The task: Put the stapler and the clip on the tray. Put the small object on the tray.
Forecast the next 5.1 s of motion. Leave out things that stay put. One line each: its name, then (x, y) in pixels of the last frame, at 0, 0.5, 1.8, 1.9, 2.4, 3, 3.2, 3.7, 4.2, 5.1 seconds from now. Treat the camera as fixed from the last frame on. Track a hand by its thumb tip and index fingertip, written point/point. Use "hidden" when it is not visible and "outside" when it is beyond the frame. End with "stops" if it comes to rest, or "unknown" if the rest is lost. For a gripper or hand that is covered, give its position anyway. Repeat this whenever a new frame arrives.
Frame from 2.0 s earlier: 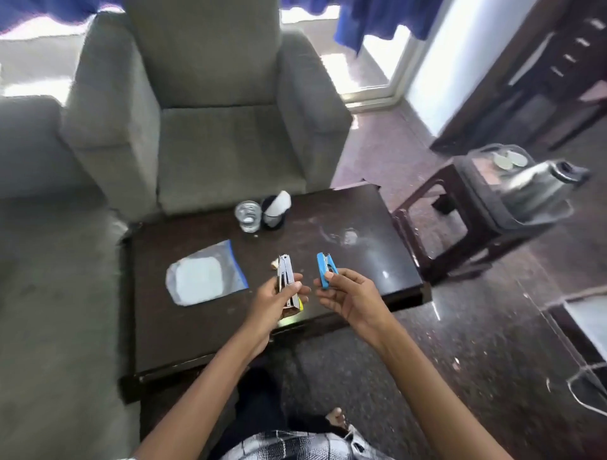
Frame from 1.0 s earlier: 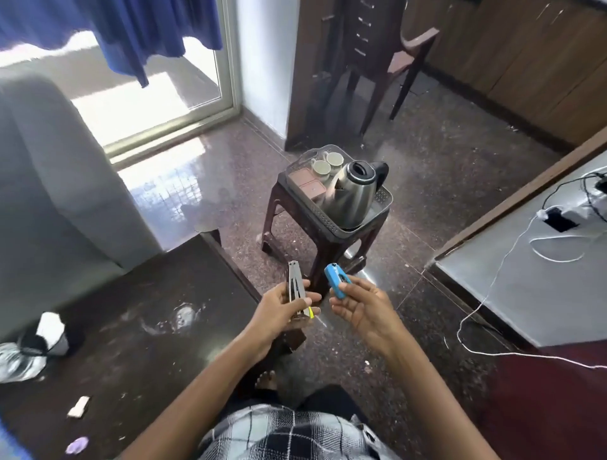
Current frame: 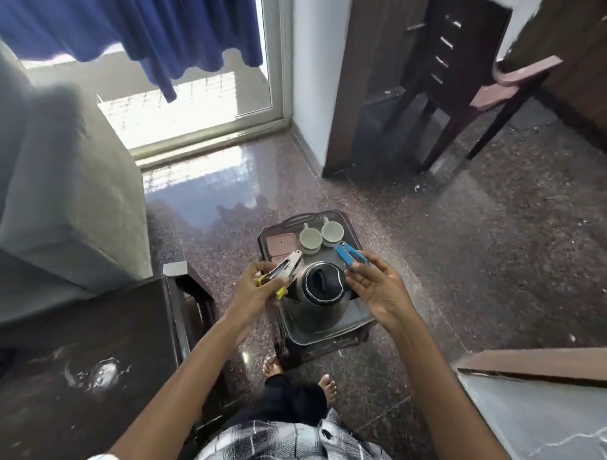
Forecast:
grey and yellow stapler: (283, 270) (294, 235) (304, 239) (307, 240) (327, 247) (319, 255) (318, 257) (317, 256) stops
blue clip: (350, 255) (345, 226) (313, 266) stops
left hand: (288, 278)/(277, 267) (295, 242)/(292, 231) (301, 250)/(294, 238) (304, 251)/(295, 241) (299, 251)/(296, 247) (292, 263)/(290, 260) (289, 264)/(289, 261) (289, 264)/(287, 261) (284, 269)/(285, 265) (187, 327)/(191, 316)
right hand: (351, 267)/(358, 253) (346, 235)/(355, 226) (325, 237)/(318, 238) (324, 237)/(318, 236) (341, 250)/(342, 248) (335, 258)/(333, 253) (330, 258)/(332, 256) (334, 256)/(337, 258) (323, 257)/(327, 260) (198, 326)/(198, 324)

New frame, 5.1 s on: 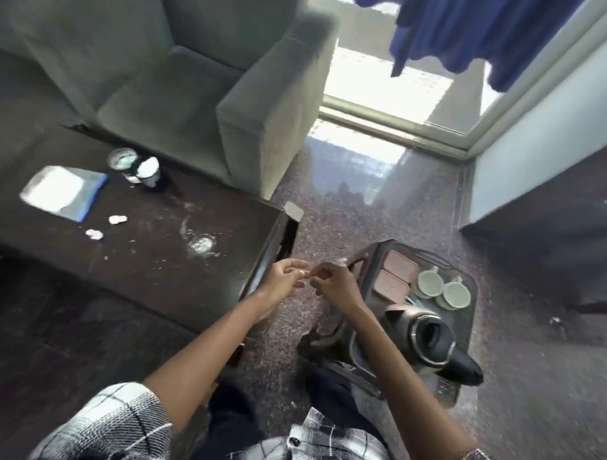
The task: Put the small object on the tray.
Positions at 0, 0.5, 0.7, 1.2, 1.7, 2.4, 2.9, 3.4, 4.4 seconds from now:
small purple bottle: (94, 234) (94, 234) (94, 234) (94, 234) (80, 230) (29, 227) (1, 206) outside (300, 368)
small cream bottle: (118, 219) (118, 219) (118, 219) (118, 219) (118, 219) (81, 212) (41, 205) outside (331, 442)
left hand: (301, 274)/(308, 267) (98, 283)/(107, 272) (51, 271)/(62, 263) (15, 222)/(27, 221) (30, 240)/(43, 233) (27, 223)/(27, 222) outside/(1, 201) outside (295, 385)/(309, 373)
right hand: (308, 279)/(308, 278) (125, 293)/(121, 287) (76, 280)/(63, 278) (69, 227)/(64, 233) (71, 225)/(75, 229) (111, 223)/(114, 219) (31, 201)/(44, 200) outside (344, 438)/outside

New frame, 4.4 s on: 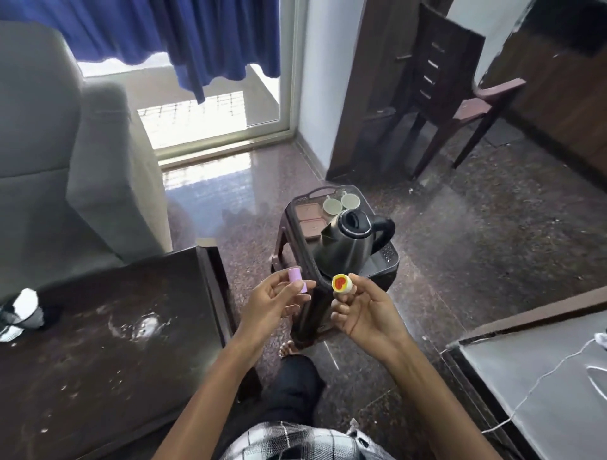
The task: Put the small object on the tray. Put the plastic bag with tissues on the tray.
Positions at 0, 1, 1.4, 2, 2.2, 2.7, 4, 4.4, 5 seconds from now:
small purple bottle: (297, 279) (328, 189) (334, 189) (348, 196) (354, 200) hidden hidden hidden hidden
small cream bottle: (342, 285) (359, 207) (342, 225) (352, 184) (352, 184) (352, 184) hidden hidden hidden
left hand: (301, 280)/(303, 272) (340, 184)/(333, 182) (343, 185)/(337, 177) (357, 191)/(352, 188) (355, 193)/(344, 184) (338, 204)/(343, 192) (164, 393)/(164, 377) outside outside
right hand: (346, 275)/(347, 290) (360, 209)/(361, 204) (337, 224)/(343, 229) (354, 194)/(351, 189) (357, 197)/(360, 195) (347, 228)/(349, 230) (162, 382)/(155, 391) outside outside

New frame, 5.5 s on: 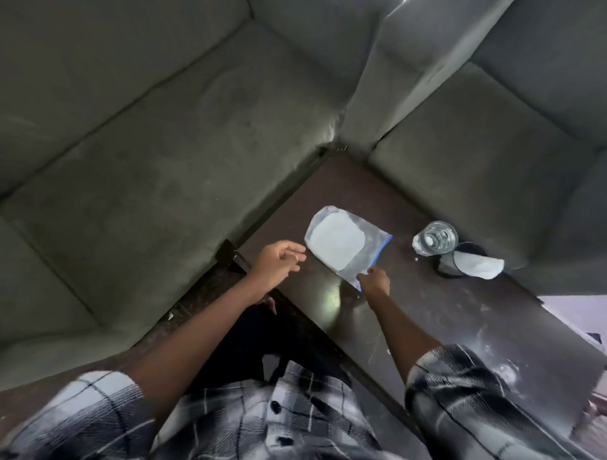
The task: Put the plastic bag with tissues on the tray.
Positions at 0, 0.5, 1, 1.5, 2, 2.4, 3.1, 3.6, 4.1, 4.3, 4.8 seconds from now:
zip bag with tissues: (345, 244) (340, 238) (340, 239) (388, 235) (533, 274) (558, 317) (597, 337) (569, 309) (560, 297) (540, 306) (549, 314)
left hand: (294, 256)/(305, 251) (278, 239)/(290, 235) (279, 232)/(290, 230) (346, 212)/(350, 182) (531, 253)/(525, 250) outside/(572, 280) outside (587, 318)/(578, 245) (505, 274)/(564, 208) (503, 265)/(500, 253) (524, 228)/(510, 244)
right hand: (360, 277)/(363, 277) (363, 270)/(367, 271) (353, 267)/(358, 269) (415, 252)/(432, 244) outside outside outside outside outside outside outside

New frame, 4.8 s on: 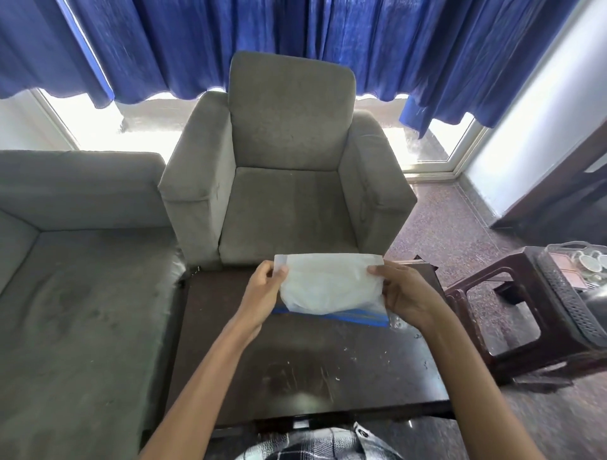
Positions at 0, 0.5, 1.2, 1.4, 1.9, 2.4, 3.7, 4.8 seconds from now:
zip bag with tissues: (331, 287) (351, 277) (445, 337) (524, 362) outside outside outside outside
left hand: (285, 263)/(291, 272) (314, 277)/(317, 275) (445, 299)/(449, 315) (518, 322)/(525, 338) outside outside outside outside
right hand: (365, 272)/(359, 265) (420, 286)/(385, 263) (467, 336)/(458, 321) (576, 358)/(545, 352) outside outside outside outside

